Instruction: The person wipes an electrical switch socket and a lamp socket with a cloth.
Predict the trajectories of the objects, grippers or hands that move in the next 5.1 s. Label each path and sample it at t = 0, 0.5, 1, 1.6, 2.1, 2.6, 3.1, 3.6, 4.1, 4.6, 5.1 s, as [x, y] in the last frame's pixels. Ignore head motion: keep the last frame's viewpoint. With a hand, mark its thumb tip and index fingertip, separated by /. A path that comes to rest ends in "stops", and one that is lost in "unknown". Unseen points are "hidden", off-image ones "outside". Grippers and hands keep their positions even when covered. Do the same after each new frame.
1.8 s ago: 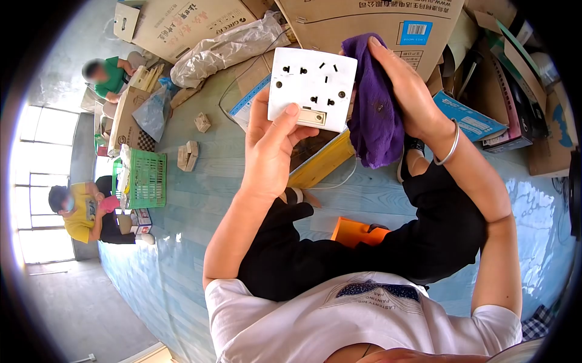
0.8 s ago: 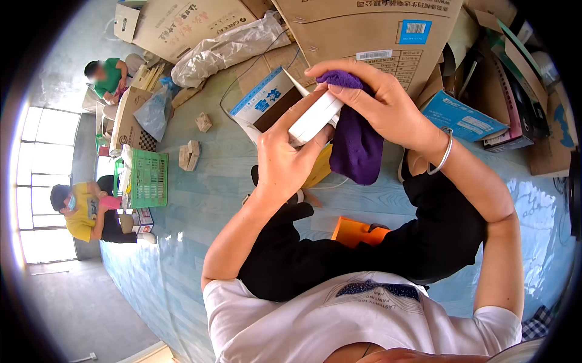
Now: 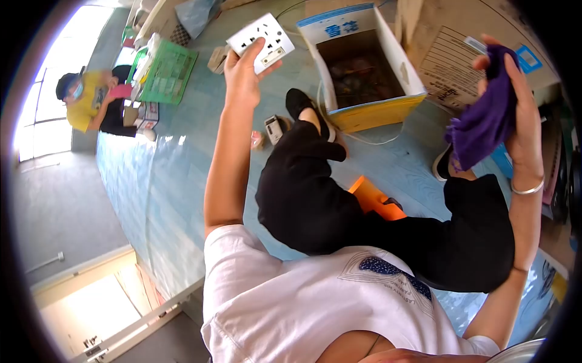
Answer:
white square switch socket: [261, 44] [259, 144] [261, 138] stops
purple cloth: [484, 113] [447, 98] [402, 112] [409, 141] [407, 143] [406, 141] [407, 138] [420, 123] [461, 78] [475, 112] [488, 66]
open blue, white and yellow cardboard box: [360, 69] [360, 69] [357, 74] [367, 89] [369, 80] [370, 74] [372, 73] [372, 66] [414, 34] stops
white lamp socket with cord: hidden hidden hidden hidden hidden hidden hidden [374, 37] [411, 16] [449, 88] [436, 26]
left hand: [260, 41]/[257, 41] [262, 141]/[259, 141] [258, 61]/[256, 60] [392, 65]/[390, 65] [375, 118]/[384, 114] [382, 113]/[377, 107] [387, 109]/[381, 102] [365, 31]/[383, 45] [390, 4]/[426, 28] [439, 58]/[452, 100] [408, 8]/[444, 42]
right hand: [507, 61]/[481, 42] [451, 49]/[431, 45] [408, 118]/[397, 102] [416, 145]/[412, 136] [413, 149]/[406, 138] [412, 149]/[412, 141] [414, 145]/[412, 138] [421, 123]/[409, 106] [489, 34]/[455, 26] [451, 45]/[448, 31] [518, 33]/[482, 18]

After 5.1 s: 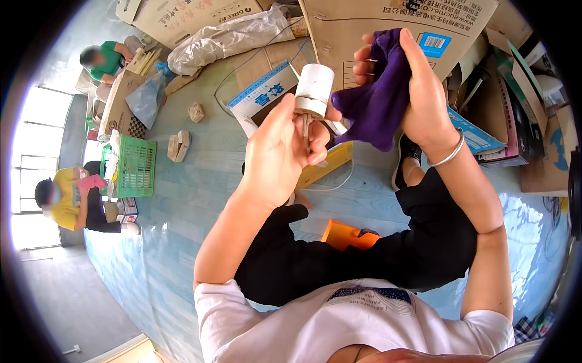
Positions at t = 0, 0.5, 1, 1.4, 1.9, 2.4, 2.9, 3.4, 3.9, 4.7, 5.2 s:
purple cloth: [380, 93] [341, 113] [350, 108] [358, 143] [360, 144] [369, 139] [366, 125] [371, 120] [351, 140] [340, 110] [332, 123]
white lamp socket with cord: [314, 91] [326, 133] [325, 126] [331, 107] [336, 107] [339, 106] [339, 83] [327, 87] [291, 106] [318, 134] [317, 135]
left hand: [283, 90]/[328, 99] [357, 144]/[348, 128] [330, 119]/[345, 138] [344, 130]/[322, 99] [344, 134]/[323, 97] [347, 141]/[320, 97] [331, 124]/[326, 102] [306, 104]/[315, 94] [256, 84]/[297, 88] [297, 98]/[333, 129] [295, 102]/[326, 130]
right hand: [400, 36]/[361, 45] [338, 122]/[325, 82] [338, 125]/[315, 93] [354, 80]/[317, 68] [340, 88]/[319, 72] [346, 73]/[330, 68] [352, 67]/[338, 66] [347, 84]/[338, 72] [335, 116]/[320, 81] [327, 106]/[328, 92] [315, 113]/[316, 99]

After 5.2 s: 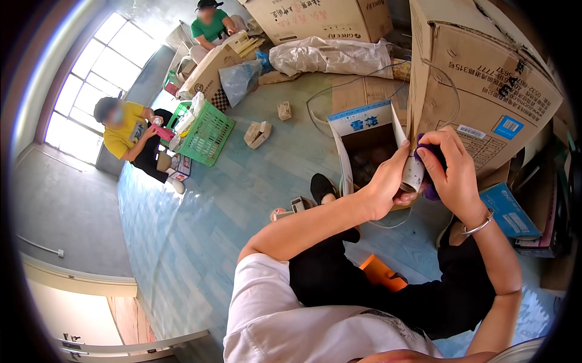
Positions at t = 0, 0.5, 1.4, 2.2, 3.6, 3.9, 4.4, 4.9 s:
purple cloth: [431, 167] [415, 176] [428, 181] [433, 182] [432, 178] [418, 186] [430, 169] [435, 171]
white lamp socket with cord: [412, 172] [404, 163] [400, 160] [408, 166] [407, 164] [405, 163] [409, 168] [411, 171]
left hand: [404, 140]/[420, 171] [398, 139]/[407, 165] [391, 130]/[408, 156] [402, 134]/[417, 162] [402, 136]/[412, 152] [396, 132]/[415, 155] [404, 134]/[417, 160] [411, 139]/[421, 164]
right hand: [422, 155]/[426, 145] [408, 178]/[414, 164] [419, 167]/[423, 155] [429, 163]/[432, 153] [425, 180]/[428, 165] [418, 185]/[420, 174] [421, 174]/[423, 162] [424, 168]/[427, 156]

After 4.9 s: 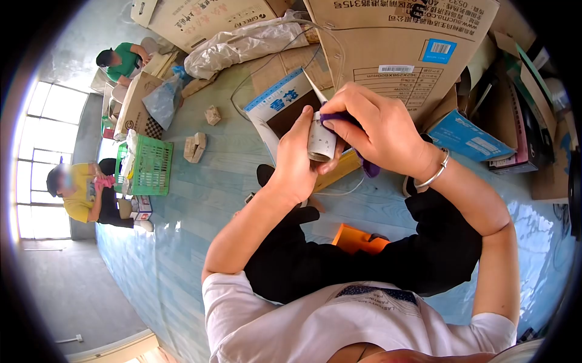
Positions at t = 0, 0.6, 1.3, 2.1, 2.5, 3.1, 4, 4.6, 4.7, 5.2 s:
purple cloth: [347, 129] [333, 145] [337, 136] [348, 129] [343, 134] [344, 127] [364, 132] [349, 129] [356, 136] [350, 142]
left hand: [311, 104]/[331, 126] [302, 107]/[324, 125] [300, 107]/[322, 126] [307, 105]/[329, 124] [301, 104]/[322, 121] [307, 105]/[329, 128] [302, 101]/[330, 123] stops
right hand: [334, 131]/[331, 116] [333, 144]/[328, 132] [333, 146]/[328, 135] [339, 133]/[334, 120] [332, 146]/[327, 125] [334, 138]/[337, 120] [339, 113]/[337, 99] [335, 136]/[327, 113] [336, 131]/[329, 110] [334, 140]/[319, 109]

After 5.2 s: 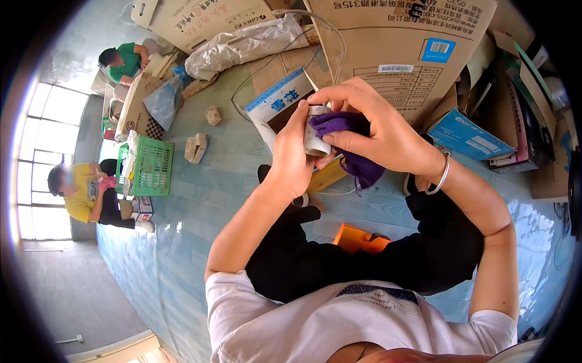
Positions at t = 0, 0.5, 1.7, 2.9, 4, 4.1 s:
purple cloth: [350, 141] [346, 137] [351, 141] [356, 143] [356, 127] [358, 124]
left hand: [302, 101]/[326, 117] [304, 103]/[331, 123] [308, 106]/[332, 125] [311, 106]/[336, 127] [303, 99]/[335, 118] [305, 100]/[336, 119]
right hand: [334, 139]/[319, 108] [332, 149]/[329, 114] [330, 144]/[332, 116] [331, 147]/[336, 116] [343, 114]/[334, 96] [341, 117]/[332, 101]

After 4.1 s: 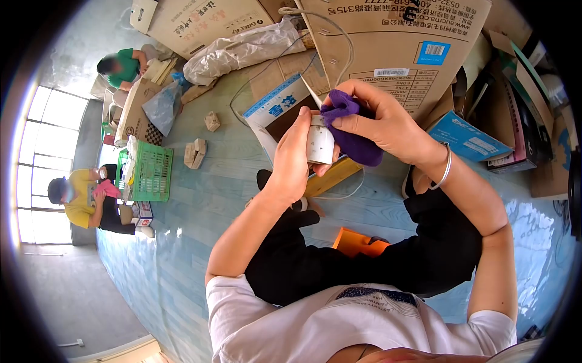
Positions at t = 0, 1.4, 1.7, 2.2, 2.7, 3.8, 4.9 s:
purple cloth: [353, 130] [356, 144] [350, 140] [354, 142] [362, 146] [348, 150] [349, 158]
white lamp socket with cord: [320, 139] [331, 150] [316, 144] [318, 145] [312, 145] [313, 146] [321, 144]
left hand: [301, 107]/[332, 125] [309, 113]/[330, 116] [290, 103]/[328, 122] [291, 108]/[328, 119] [280, 106]/[329, 119] [282, 102]/[328, 121] [288, 101]/[329, 116]
right hand: [336, 123]/[328, 107] [332, 129]/[330, 120] [332, 126]/[331, 118] [334, 129]/[332, 118] [346, 131]/[333, 113] [333, 136]/[337, 120] [327, 121]/[333, 118]

